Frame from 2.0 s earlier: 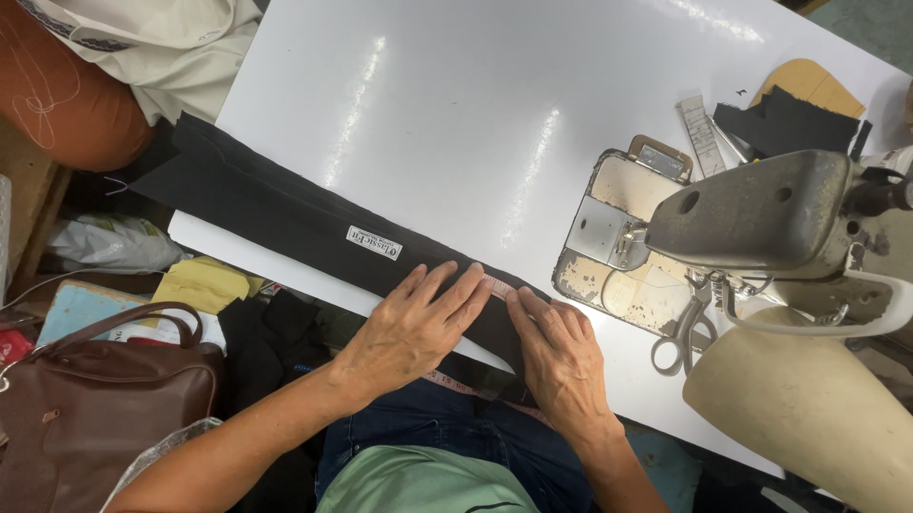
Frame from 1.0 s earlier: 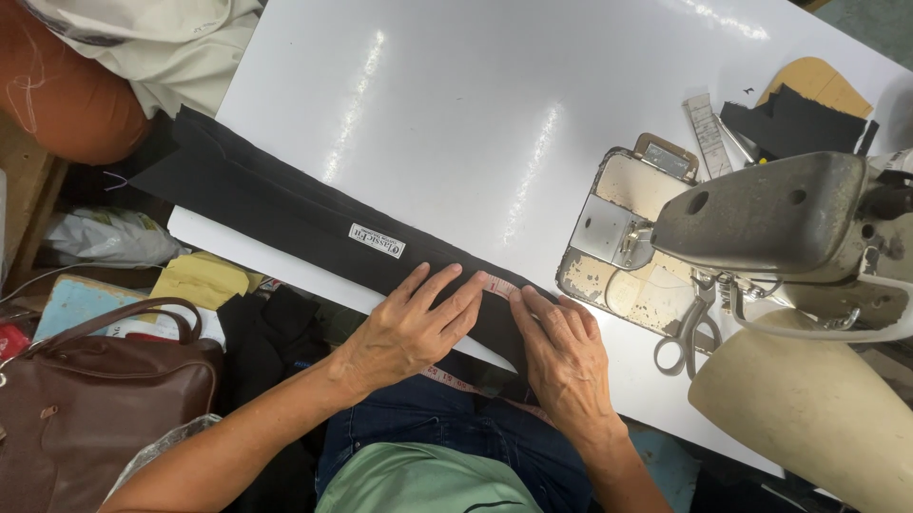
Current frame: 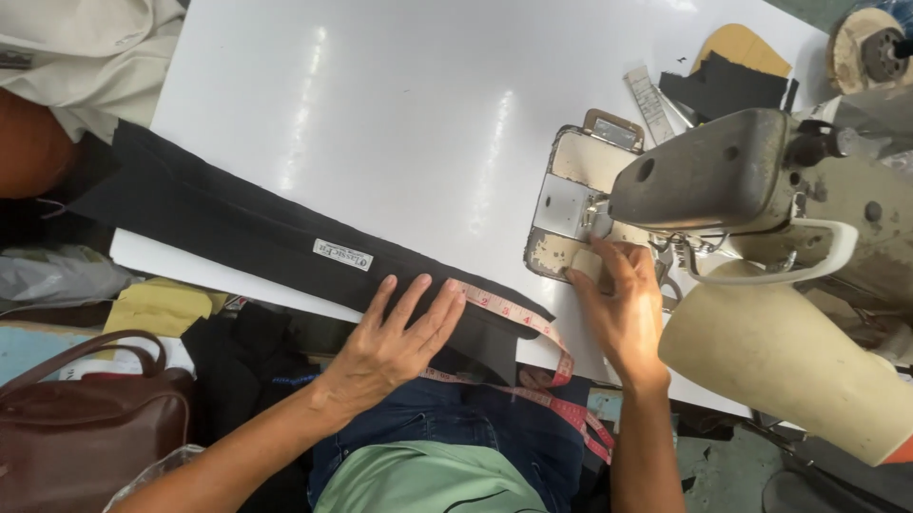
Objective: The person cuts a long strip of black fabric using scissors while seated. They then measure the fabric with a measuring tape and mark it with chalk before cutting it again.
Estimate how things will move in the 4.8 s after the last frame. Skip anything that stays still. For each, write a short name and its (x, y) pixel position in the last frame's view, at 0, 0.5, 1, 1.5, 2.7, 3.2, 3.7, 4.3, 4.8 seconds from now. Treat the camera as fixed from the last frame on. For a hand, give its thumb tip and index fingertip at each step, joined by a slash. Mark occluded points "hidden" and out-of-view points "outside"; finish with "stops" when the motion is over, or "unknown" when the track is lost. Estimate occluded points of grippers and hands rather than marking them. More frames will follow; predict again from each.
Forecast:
black fabric collar strip: (307, 251) (330, 273) (331, 275) (331, 273) (384, 283) (434, 287) (473, 331) (509, 347) (496, 348)
pink measuring tape: (514, 312) (494, 309) (482, 309) (561, 343) (526, 319) (612, 382) (447, 296) (486, 323) (383, 250)
cream tailor's chalk: (585, 265) (520, 291) (491, 279) (493, 287) (600, 263) stops
left hand: (428, 322)/(462, 301) (465, 333)/(485, 309) (468, 335)/(484, 311) (467, 336)/(480, 313) (382, 333)/(403, 271) (436, 327)/(441, 254) (414, 337)/(432, 278) (454, 354)/(441, 272) (422, 343)/(395, 276)
right hand: (573, 275)/(595, 245) (508, 285)/(532, 279) (483, 272)/(490, 271) (477, 280)/(489, 281) (555, 324)/(547, 306) (494, 355)/(471, 318) (479, 308)/(455, 277) (509, 324)/(498, 310) (399, 256)/(385, 245)

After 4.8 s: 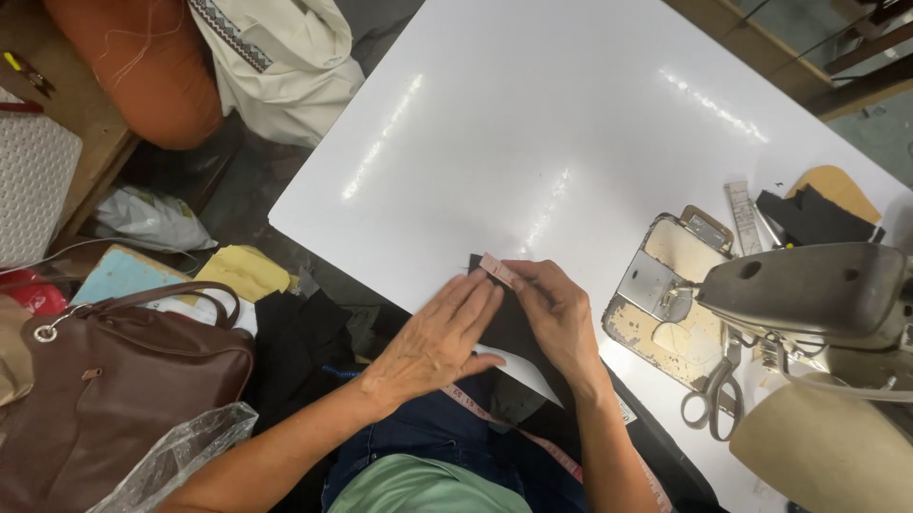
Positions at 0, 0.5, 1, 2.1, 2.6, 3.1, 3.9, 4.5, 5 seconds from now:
black fabric collar strip: (578, 385) (561, 372) (584, 377) (590, 379) (583, 382) (587, 389) (575, 386) (571, 382) (567, 372)
pink measuring tape: (499, 271) (486, 277) (486, 279) (495, 283) (504, 287) (506, 290) (526, 304) stops
left hand: (508, 362)/(500, 296) (495, 346)/(476, 284) (494, 348)/(480, 279) (504, 363)/(481, 275) (512, 360)/(488, 285) (511, 367)/(506, 288) (513, 363)/(510, 291) (514, 361)/(513, 289) (509, 357)/(513, 280)
right hand: (513, 280)/(502, 267) (491, 278)/(495, 272) (486, 278)/(495, 276) (517, 287)/(504, 285) (527, 298)/(522, 292) (521, 299)/(520, 295) (557, 326)/(554, 322) stops

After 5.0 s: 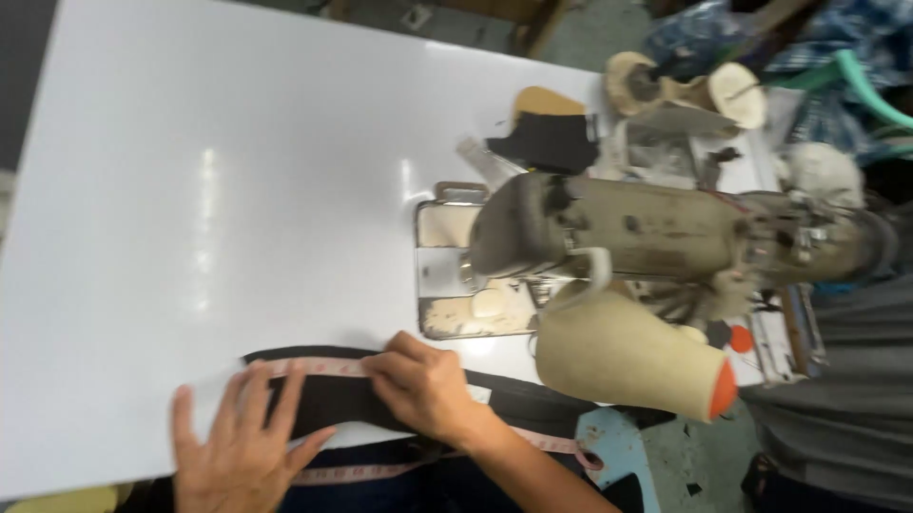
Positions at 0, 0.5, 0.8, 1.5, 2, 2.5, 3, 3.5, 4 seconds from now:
black fabric collar strip: (399, 403) (402, 374) (402, 374) (373, 405) (373, 399) (369, 404) (413, 414) (422, 424) (415, 430)
pink measuring tape: (331, 368) (307, 344) (282, 344) (341, 358) (350, 360) (348, 363) (417, 384) (411, 391) (373, 386)
cream tailor's chalk: (488, 304) (488, 304) (488, 304) (488, 304) (488, 304) (488, 304) (491, 310) (434, 353) (410, 357)
left hand: (340, 427)/(294, 359) (311, 377)/(298, 340) (335, 381)/(325, 346) (340, 394)/(317, 360) (342, 402)/(325, 358) (344, 409)/(331, 359) (403, 434)/(372, 375) (410, 441)/(386, 384) (411, 442)/(381, 384)
right hand: (373, 369)/(364, 363) (343, 348)/(336, 342) (342, 349)/(336, 345) (380, 366)/(368, 360) (377, 368)/(368, 363) (379, 374)/(370, 367) (489, 321)/(479, 294) (413, 362)/(428, 355) (392, 353)/(390, 349)

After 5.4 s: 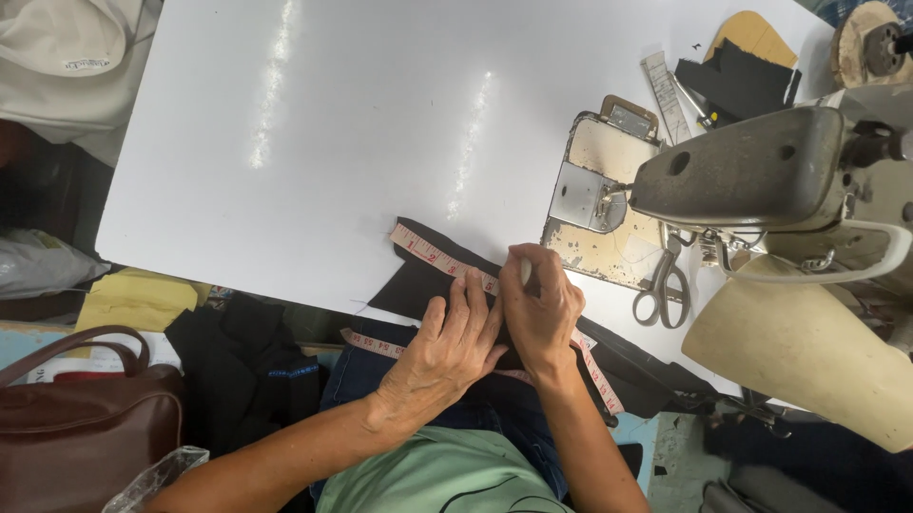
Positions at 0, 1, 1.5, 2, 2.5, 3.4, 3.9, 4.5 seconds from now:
black fabric collar strip: (511, 335) (504, 287) (507, 274) (536, 283) (514, 295) (492, 292) (411, 194) (398, 164)
pink measuring tape: (482, 279) (555, 268) (568, 281) (513, 389) (624, 437) (624, 437) (521, 390) (742, 435)
left hand: (506, 346)/(500, 282) (476, 268)/(489, 237) (471, 256)/(501, 231) (513, 288)/(534, 265) (531, 320)/(528, 271) (473, 281)/(519, 291) (419, 185)/(427, 163) (408, 175)/(404, 156)
right hand: (517, 257)/(517, 254) (686, 276)/(705, 264) (524, 325)/(553, 298) (519, 411)/(504, 404) (627, 420)/(636, 424) (651, 402)/(624, 393) (540, 382)/(555, 366) (857, 511)/(859, 502)

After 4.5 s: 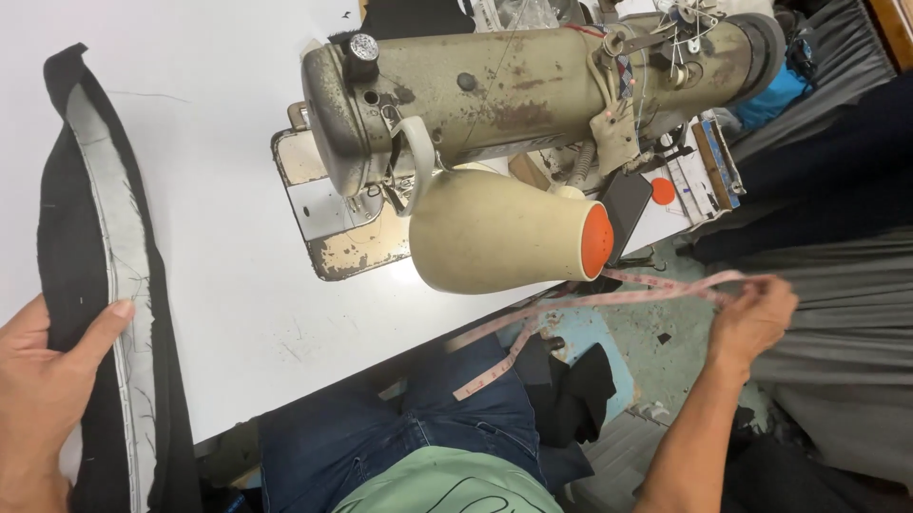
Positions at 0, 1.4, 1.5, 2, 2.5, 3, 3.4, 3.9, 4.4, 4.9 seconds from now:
black fabric collar strip: (107, 299) (133, 347) (110, 373) (5, 415) (174, 341) (217, 382) (223, 361) (288, 351) (310, 355) (307, 350)
left hand: (124, 302)/(114, 287) (117, 338)/(99, 357) (79, 357)/(95, 343) outside (59, 368)/(117, 357) (117, 426)/(140, 389) (180, 409)/(107, 322) (251, 371)/(244, 363) (234, 370)/(267, 381) (268, 356)/(265, 371)
right hand: (749, 292)/(746, 284) (455, 350)/(454, 347) (416, 368)/(416, 362) outside/(101, 474) (260, 381)/(196, 382) (265, 362)/(247, 375) (283, 361)/(291, 355) (328, 344)/(324, 343) (356, 338)/(333, 341) (341, 337)/(328, 339)

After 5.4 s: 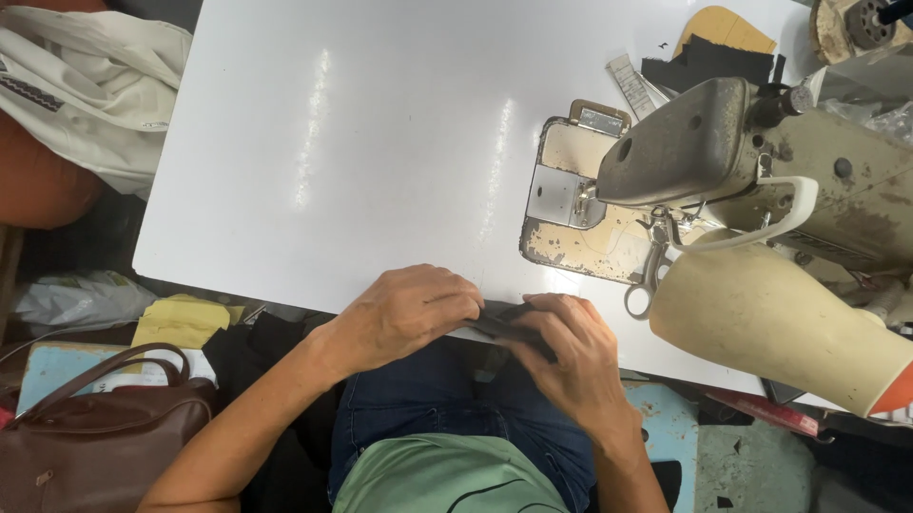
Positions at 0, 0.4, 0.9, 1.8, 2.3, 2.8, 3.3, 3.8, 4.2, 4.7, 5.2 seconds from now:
black fabric collar strip: (499, 319) (500, 296) (498, 317) (514, 315) (518, 321) (525, 326) (522, 320) (527, 320) (526, 321) (525, 321) (516, 313)
left hand: (472, 306)/(465, 313) (448, 283)/(445, 294) (459, 315)/(456, 305) (504, 324)/(493, 320) (502, 326)/(493, 330) (502, 335)/(492, 338) (500, 340)/(490, 341) (500, 343)/(491, 343) (500, 341)/(490, 345) (498, 338)/(487, 344) (492, 318)/(499, 306)
right hand: (504, 335)/(520, 321) (519, 320)/(525, 313) (518, 333)/(525, 329) (531, 337)/(530, 327) (532, 345)/(552, 345) (539, 353)/(548, 349) (529, 356)/(545, 352) (532, 357)/(550, 358) (532, 355)/(549, 358) (531, 349)/(547, 358) (532, 333)/(520, 325)

